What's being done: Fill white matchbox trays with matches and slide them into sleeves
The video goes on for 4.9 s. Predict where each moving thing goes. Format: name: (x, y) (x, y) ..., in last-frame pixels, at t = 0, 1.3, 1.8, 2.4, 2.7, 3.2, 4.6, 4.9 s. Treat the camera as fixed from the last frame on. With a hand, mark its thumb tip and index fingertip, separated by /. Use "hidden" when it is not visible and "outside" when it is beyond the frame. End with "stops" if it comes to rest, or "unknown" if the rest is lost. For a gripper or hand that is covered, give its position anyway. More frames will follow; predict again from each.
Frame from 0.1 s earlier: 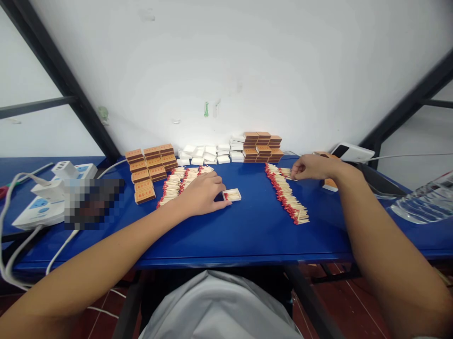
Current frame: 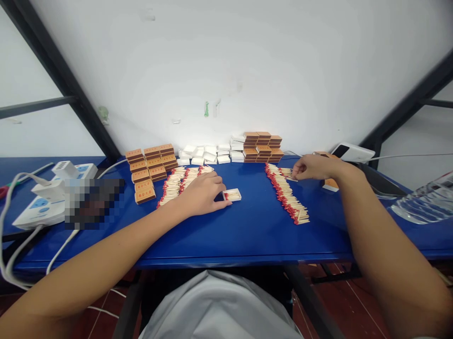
small bunch of red-tipped matches: hidden hidden (291, 180) (268, 166) (231, 191) (230, 194) hidden hidden
small bunch of red-tipped matches: hidden hidden hidden hidden hidden hidden (274, 167) (233, 190)

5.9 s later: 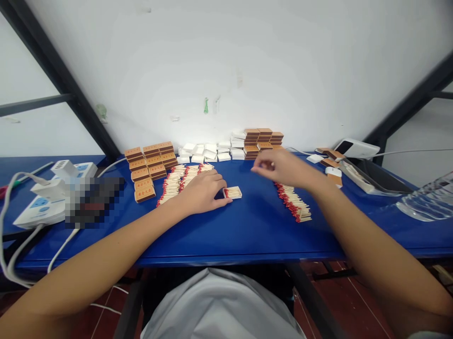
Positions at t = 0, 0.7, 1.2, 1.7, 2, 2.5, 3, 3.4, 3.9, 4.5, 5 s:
small bunch of red-tipped matches: hidden (286, 171) (287, 171) (233, 186) (231, 191) hidden hidden hidden hidden hidden hidden
small bunch of red-tipped matches: hidden hidden hidden hidden hidden hidden (286, 170) (285, 170) (264, 177) (231, 188) (232, 189)
right hand: (255, 169)/(259, 172) (290, 171)/(291, 173) (293, 171)/(294, 174) (237, 184)/(240, 186) (233, 190)/(234, 192) (269, 164)/(272, 168) (288, 172)/(290, 172) (289, 170)/(290, 172) unknown

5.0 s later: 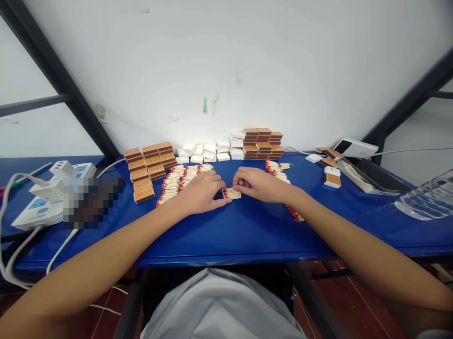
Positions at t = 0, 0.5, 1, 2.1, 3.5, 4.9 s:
white matchbox tray: (231, 193) (232, 193) (232, 193) (231, 193) (225, 182) (223, 174)
left hand: (230, 200)/(222, 194) (230, 200)/(222, 194) (230, 200)/(222, 194) (229, 200)/(223, 193) (221, 189)/(215, 183) (224, 179)/(215, 179)
right hand: (236, 187)/(237, 190) (236, 188)/(239, 191) (233, 187)/(236, 190) (233, 190)/(234, 187) (241, 181)/(248, 171) (237, 180)/(236, 171)

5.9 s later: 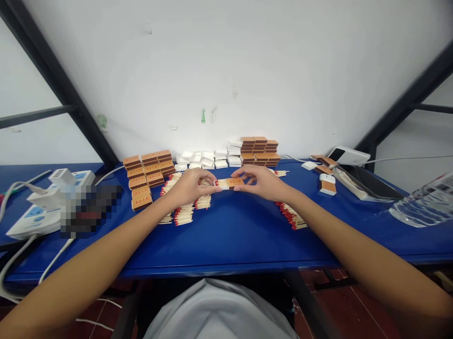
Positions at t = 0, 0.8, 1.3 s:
orange matchbox sleeve: (236, 184) (225, 175) (220, 182)
left hand: (223, 190)/(217, 186) (228, 185)/(215, 176) (227, 189)/(216, 178)
right hand: (233, 189)/(232, 180) (233, 168)/(218, 162) (225, 177)/(212, 172)

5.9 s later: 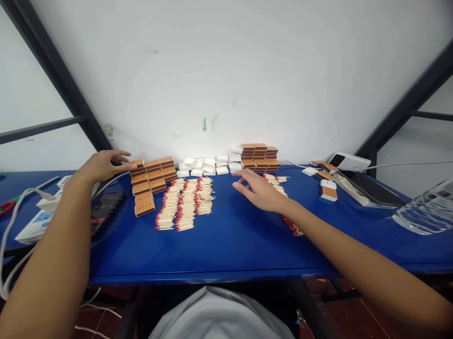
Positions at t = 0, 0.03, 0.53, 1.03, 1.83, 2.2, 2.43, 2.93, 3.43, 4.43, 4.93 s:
white matchbox tray: (235, 167) (235, 167) (235, 167) (230, 166) (237, 196) (237, 198) (233, 200) stops
small bunch of red-tipped matches: hidden hidden hidden hidden (281, 179) (281, 179) (281, 179) (281, 179) (282, 180) (249, 192) (249, 191)
left hand: (140, 164)/(130, 157) (140, 164)/(130, 157) (174, 157)/(172, 159) (204, 188)/(200, 189) (236, 205)/(231, 190) (233, 204)/(227, 199) (231, 207)/(225, 201) stops
right hand: (235, 183)/(230, 177) (235, 183)/(230, 177) (242, 175)/(241, 176) (234, 170)/(235, 172) (289, 179)/(286, 177) unknown

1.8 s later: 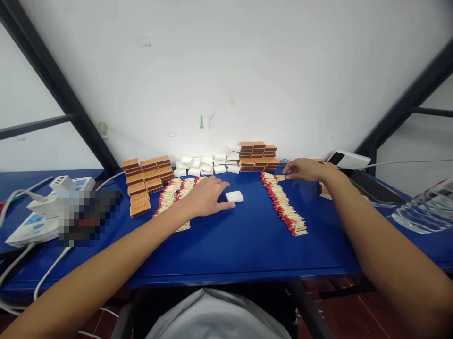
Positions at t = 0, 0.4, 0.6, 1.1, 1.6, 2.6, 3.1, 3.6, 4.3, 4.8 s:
small bunch of red-tipped matches: (279, 177) (279, 177) (279, 177) (279, 179) (280, 179) (247, 191) (247, 191) (247, 191) (235, 195) (246, 191)
left hand: (234, 206)/(228, 190) (231, 204)/(225, 199) stops

